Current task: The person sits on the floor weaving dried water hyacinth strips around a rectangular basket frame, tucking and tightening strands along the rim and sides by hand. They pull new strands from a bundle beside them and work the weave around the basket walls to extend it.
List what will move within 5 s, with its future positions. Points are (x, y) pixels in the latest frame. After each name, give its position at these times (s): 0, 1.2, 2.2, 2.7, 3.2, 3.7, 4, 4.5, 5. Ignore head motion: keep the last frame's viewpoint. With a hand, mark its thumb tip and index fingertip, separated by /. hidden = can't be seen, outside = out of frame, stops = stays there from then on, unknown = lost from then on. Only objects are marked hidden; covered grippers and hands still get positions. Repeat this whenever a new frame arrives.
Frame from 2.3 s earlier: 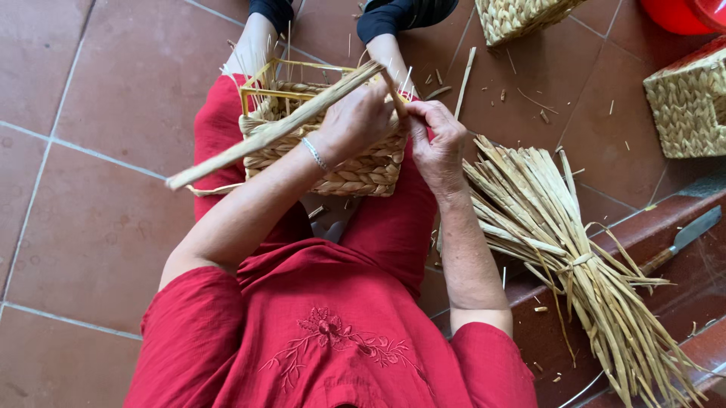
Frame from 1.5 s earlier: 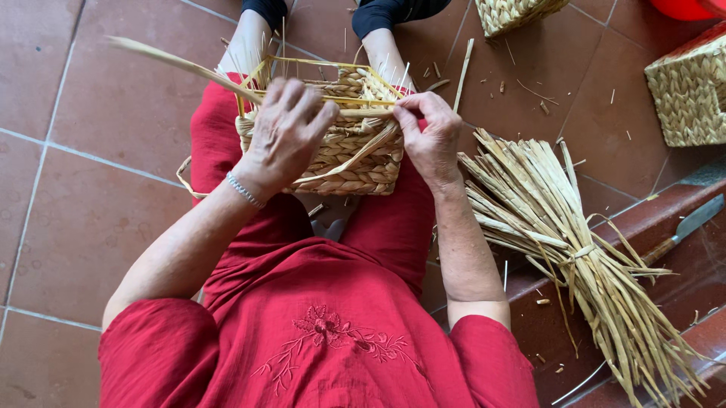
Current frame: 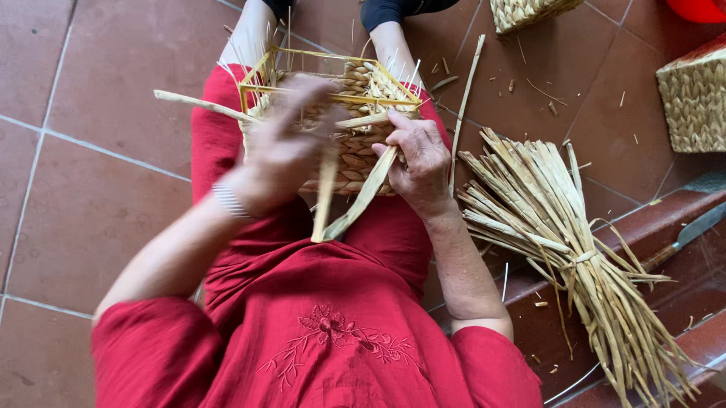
long dried water hyacinth strip: (354, 212) (352, 184) (328, 96) (344, 116) (321, 127) (305, 118) (261, 82) (277, 89) (369, 243)
shorter dried water hyacinth strip: (255, 120) (291, 149) (290, 164) (283, 163) (274, 148) (338, 137) stops
left hand: (326, 126)/(331, 110) (339, 71)/(355, 56) (283, 43)/(267, 20) (356, 108)/(354, 110) (319, 128)/(316, 129) (310, 133)/(307, 117) (307, 127)/(303, 110) (316, 167)/(296, 158) (332, 335)/(340, 311)
right hand: (372, 146)/(393, 140) (366, 161)/(380, 157) (380, 137)/(399, 138) (401, 154)/(429, 110) (390, 144)/(400, 107) (422, 147)/(434, 129) (427, 153)/(433, 145) (410, 171)/(408, 165) (369, 196)/(352, 175)

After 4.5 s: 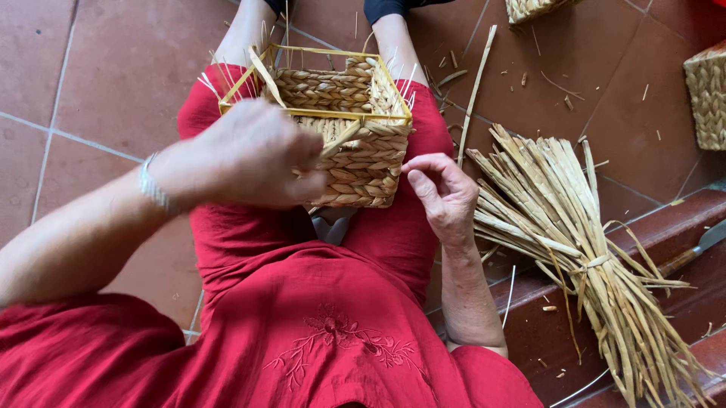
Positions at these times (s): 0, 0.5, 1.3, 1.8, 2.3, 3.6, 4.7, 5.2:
long dried water hyacinth strip: (272, 93) (367, 251) (444, 132) (489, 157) (389, 132) (348, 110) (449, 140) (492, 169)
shorter dried water hyacinth strip: (338, 141) (338, 141) (249, 132) (242, 129) (281, 142) (436, 155) (420, 147) (420, 147)
left hand: (313, 172)/(293, 163) (327, 345)/(336, 321) (338, 125)/(335, 117) (337, 113)/(333, 100) (352, 119)/(377, 67) (365, 111)/(376, 107) (377, 135)/(363, 108) (378, 130)/(377, 118)
right hand: (412, 174)/(410, 168) (367, 202)/(351, 178) (467, 131)/(490, 143) (531, 165)/(550, 175) (412, 157)/(420, 134) (366, 162)/(382, 134) (523, 157)/(509, 146) (644, 177)/(605, 202)

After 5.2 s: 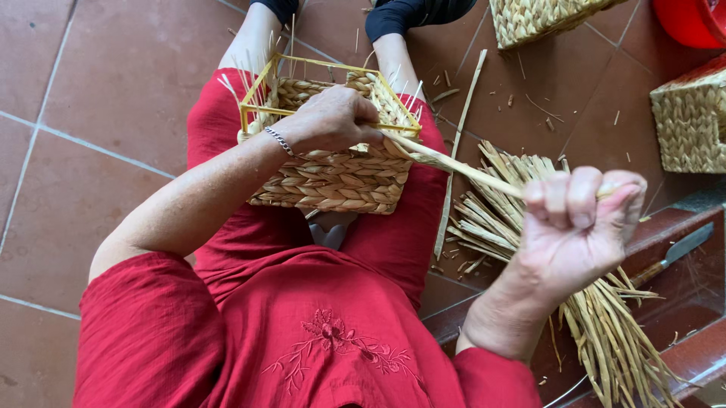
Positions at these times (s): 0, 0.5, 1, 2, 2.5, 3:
long dried water hyacinth strip: (488, 180) (470, 150) (497, 160) (401, 155) (428, 171) (424, 203)
shorter dried water hyacinth strip: (414, 158) (414, 158) (417, 144) (404, 143) (421, 148) (420, 150)
left hand: (377, 140)/(376, 128) (381, 130)/(391, 112) (379, 143)/(399, 126) (379, 127)/(379, 119) (386, 123)/(387, 115) (389, 130)/(384, 126)
right hand: (626, 191)/(591, 213) (546, 178)/(562, 182) (428, 153)/(439, 152) (410, 143)/(417, 147) (444, 193)/(452, 184) (476, 192)/(486, 178)

